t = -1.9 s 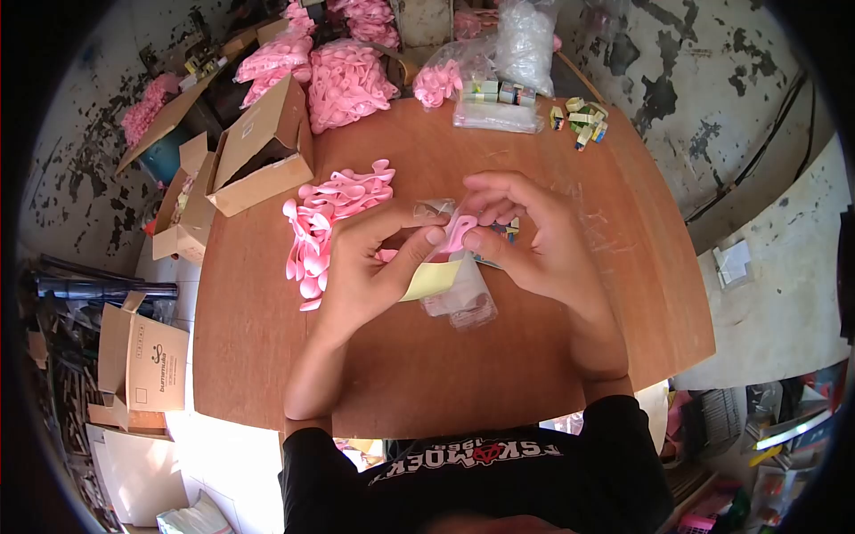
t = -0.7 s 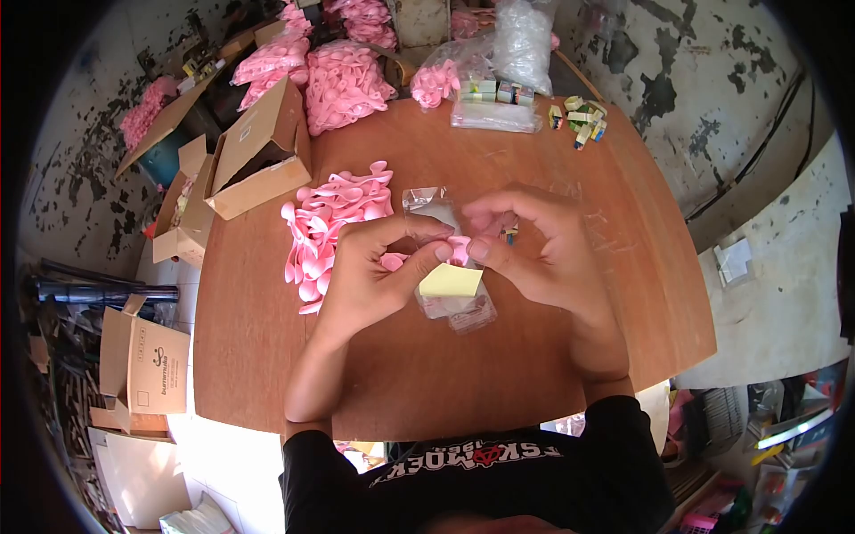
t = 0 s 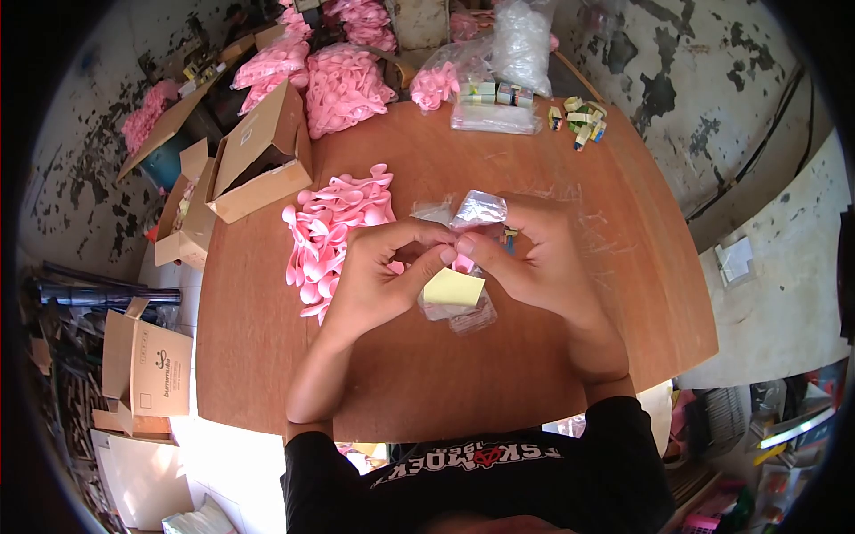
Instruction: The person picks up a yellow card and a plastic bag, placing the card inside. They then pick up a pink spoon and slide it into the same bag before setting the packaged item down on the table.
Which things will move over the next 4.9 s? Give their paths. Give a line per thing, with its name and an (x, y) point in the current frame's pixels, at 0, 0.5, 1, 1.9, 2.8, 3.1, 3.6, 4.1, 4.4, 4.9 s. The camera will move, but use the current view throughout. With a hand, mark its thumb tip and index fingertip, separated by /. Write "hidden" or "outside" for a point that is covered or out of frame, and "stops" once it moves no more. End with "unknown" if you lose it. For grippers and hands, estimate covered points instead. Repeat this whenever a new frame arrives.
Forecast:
clear packet with pink spoon and yellow card: (456, 275) (456, 262) (452, 260) (446, 287) (377, 346) (194, 477) hidden hidden hidden hidden
left hand: (447, 248)/(451, 243) (443, 236)/(449, 226) (429, 223)/(430, 213) (397, 240)/(410, 230) (359, 360)/(340, 327) (178, 478)/(150, 465) (216, 490)/(206, 494) (384, 410)/(359, 367) (416, 312)/(436, 284) (451, 309)/(460, 294)
right hand: (468, 242)/(464, 226) (465, 217)/(465, 200) (468, 222)/(460, 210) (483, 231)/(471, 225) (481, 327)/(473, 269) (532, 244)/(525, 205) (467, 252)/(461, 241) (463, 279)/(468, 274) (470, 285)/(474, 284) (467, 297)/(471, 295)

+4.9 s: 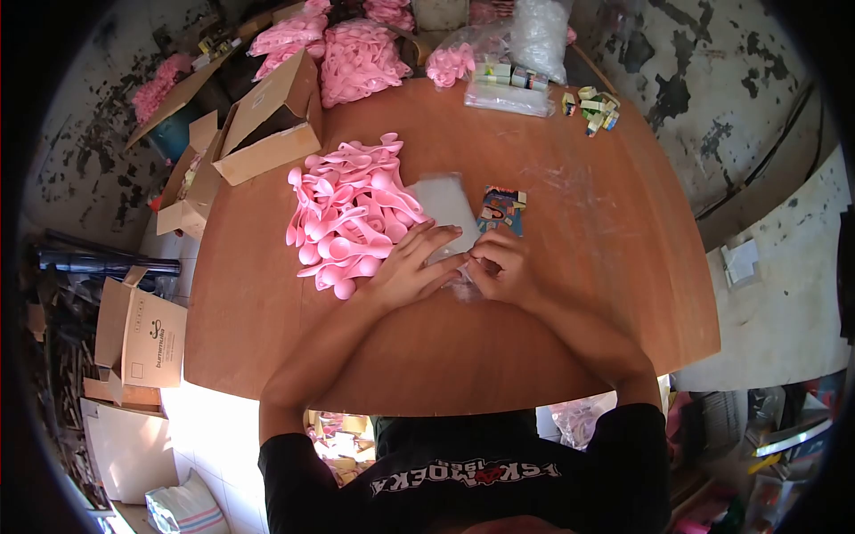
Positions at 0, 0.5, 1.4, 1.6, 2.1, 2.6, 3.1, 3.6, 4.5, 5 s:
clear plastic bag: (446, 216) (446, 252) (429, 160) (480, 184) (468, 200) (436, 260) (426, 302) (473, 167) (385, 294) (387, 296)
yellow card with blue printed front: (501, 211) (488, 223) (508, 141) (509, 152) (451, 231) (407, 305) (391, 345) (431, 187) (333, 280) (336, 280)
left hand: (453, 273)/(465, 255) (427, 261)/(427, 258) (410, 175)/(419, 169) (446, 196)/(454, 188) (448, 211)/(451, 207) (454, 220)/(466, 199) (475, 255)/(489, 221) (424, 210)/(420, 189) (382, 261)/(391, 260) (378, 258)/(396, 251)
right hand: (472, 261)/(475, 259) (486, 236)/(483, 230) (572, 143)/(565, 134) (587, 151)/(588, 133) (511, 188)/(508, 167) (474, 236)/(467, 212) (479, 284)/(467, 261) (502, 183)/(498, 144) (413, 286)/(406, 278) (427, 197)/(426, 191)

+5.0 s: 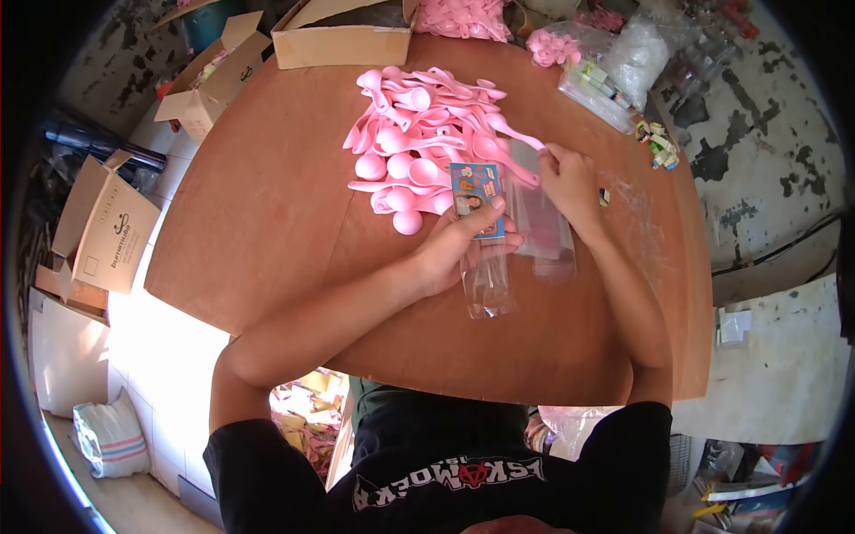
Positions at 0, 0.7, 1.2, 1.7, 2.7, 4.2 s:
clear plastic bag: (484, 246) (478, 225) (486, 241) (481, 228) (656, 212) (652, 251)
yellow card with blue printed front: (477, 200) (459, 185) (472, 200) (463, 202) (642, 235) (633, 269)
pink plastic spoon: (510, 131) (538, 306) (502, 266) (482, 218) (654, 220) (658, 246)
left hand: (496, 197)/(505, 198) (467, 183)/(495, 189) (476, 205)/(507, 219) (496, 218)/(508, 222) (650, 223)/(660, 155) (686, 197)/(676, 192)
right hand: (543, 156)/(540, 151) (571, 335)/(559, 349) (530, 306)/(509, 322) (518, 256)/(534, 235) (686, 186)/(680, 182) (708, 205)/(714, 199)

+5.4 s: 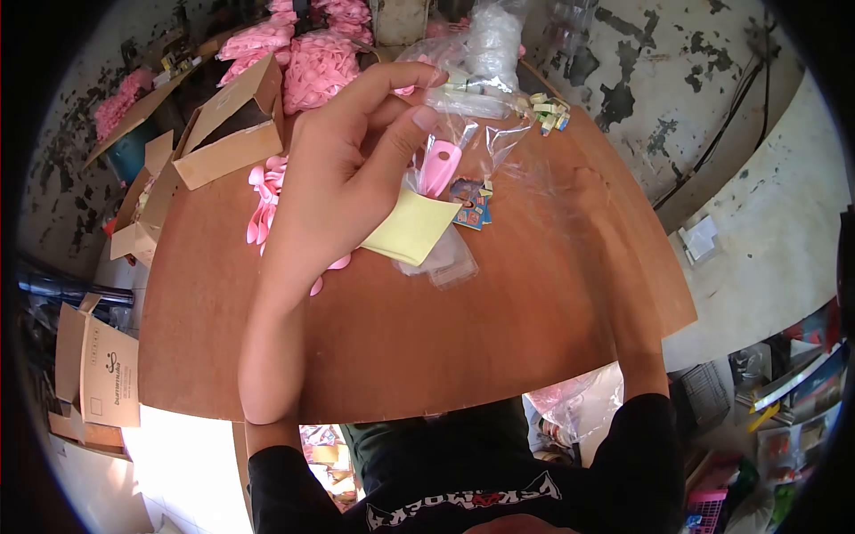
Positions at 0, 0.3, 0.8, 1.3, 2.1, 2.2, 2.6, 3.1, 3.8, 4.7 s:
clear plastic bag: (434, 187) (432, 186) (496, 142) (474, 170) (470, 170) (470, 185) (478, 196) (482, 200) (474, 196) (466, 190)
yellow card with blue printed front: (409, 226) (418, 214) (496, 173) (472, 205) (467, 188) (468, 204) (478, 215) (482, 217) (472, 212) (460, 208)
pink plastic spoon: (434, 178) (438, 179) (502, 125) (459, 166) (450, 152) (450, 154) (456, 158) (459, 164) (446, 156) (440, 137)
left hand: (425, 117)/(434, 88) (430, 126)/(433, 121) (455, 127)/(437, 87) (460, 150)/(452, 102) (449, 135)/(454, 122) (449, 135)/(455, 121) (442, 140)/(454, 122) (434, 135)/(458, 142) (453, 159)/(457, 143) (463, 152)/(458, 124)
right hand: (568, 176)/(568, 172) (546, 164)/(542, 150) (517, 90)/(514, 92) (507, 124)/(500, 114) (503, 130)/(496, 118) (504, 132)/(497, 120) (515, 141)/(502, 125) (521, 145)/(504, 135) (514, 136)/(499, 136) (497, 157)/(497, 117)

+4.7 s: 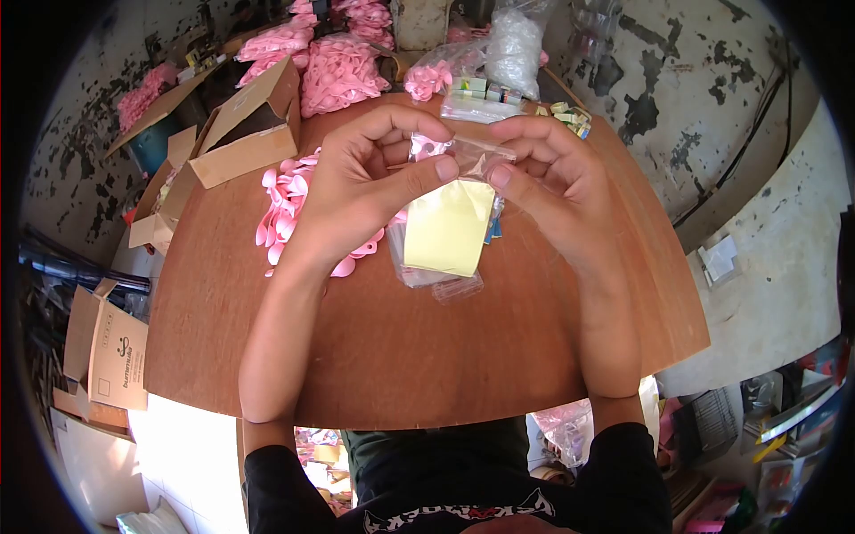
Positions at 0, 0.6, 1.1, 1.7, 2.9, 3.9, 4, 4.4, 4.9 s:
clear plastic bag: (454, 210) (446, 254) (440, 254) (437, 255) (444, 236) (490, 220) (472, 237) (384, 508) (312, 497)
yellow card with blue printed front: (448, 228) (434, 274) (428, 272) (427, 274) (436, 251) (485, 242) (467, 259) (378, 501) (304, 503)
pink plastic spoon: (427, 152) (447, 187) (443, 196) (441, 199) (439, 174) (470, 179) (446, 197) (367, 516) (312, 479)
left hand: (450, 169)/(447, 138) (480, 199)/(481, 183) (469, 197)/(472, 189) (457, 200)/(466, 197) (462, 179)/(468, 172) (480, 219)/(478, 174) (458, 239)/(455, 192) (370, 506)/(398, 494) (311, 490)/(321, 474)
right hand: (490, 174)/(492, 129) (491, 189)/(483, 159) (485, 192)/(478, 171) (482, 196)/(475, 177) (484, 185)/(480, 158) (530, 193)/(534, 152) (543, 188)/(545, 153) (626, 157)/(608, 136) (573, 156)/(554, 139)

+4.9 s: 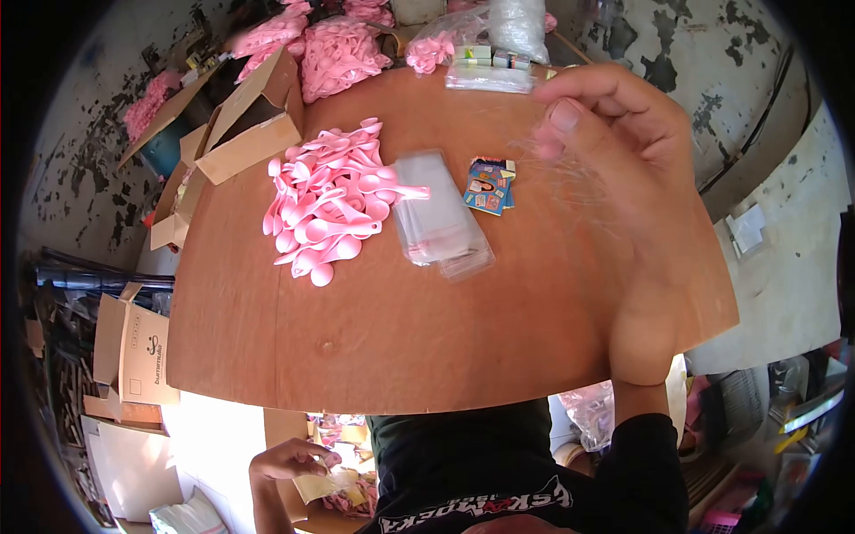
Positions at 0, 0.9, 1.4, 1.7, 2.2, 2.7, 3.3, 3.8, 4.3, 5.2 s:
clear plastic bag: (440, 216) (440, 216) (440, 216) (441, 212) (452, 251) (432, 260) (440, 267) (437, 266) (434, 265) (422, 257)
yellow card with blue printed front: (488, 186) (488, 186) (488, 186) (488, 186) (488, 186) (487, 186) (489, 189) (472, 210) (486, 193) (468, 241)
left hand: (327, 474)/(338, 458) (351, 433)/(328, 420) (206, 441)/(192, 445) (314, 327)/(299, 299) (441, 269)/(445, 261) (418, 239)/(428, 237) (424, 256)/(441, 238) (423, 256)/(439, 225) (419, 253)/(431, 217) (413, 237)/(417, 203)
right hand: (558, 107)/(535, 90) (462, 248)/(463, 237) (481, 232)/(483, 228) (478, 256)/(485, 251) (496, 219)/(500, 203) (501, 200)/(500, 192) (514, 194)/(503, 190) (501, 203)/(492, 202) (508, 195)/(498, 195) (497, 222)/(492, 224)

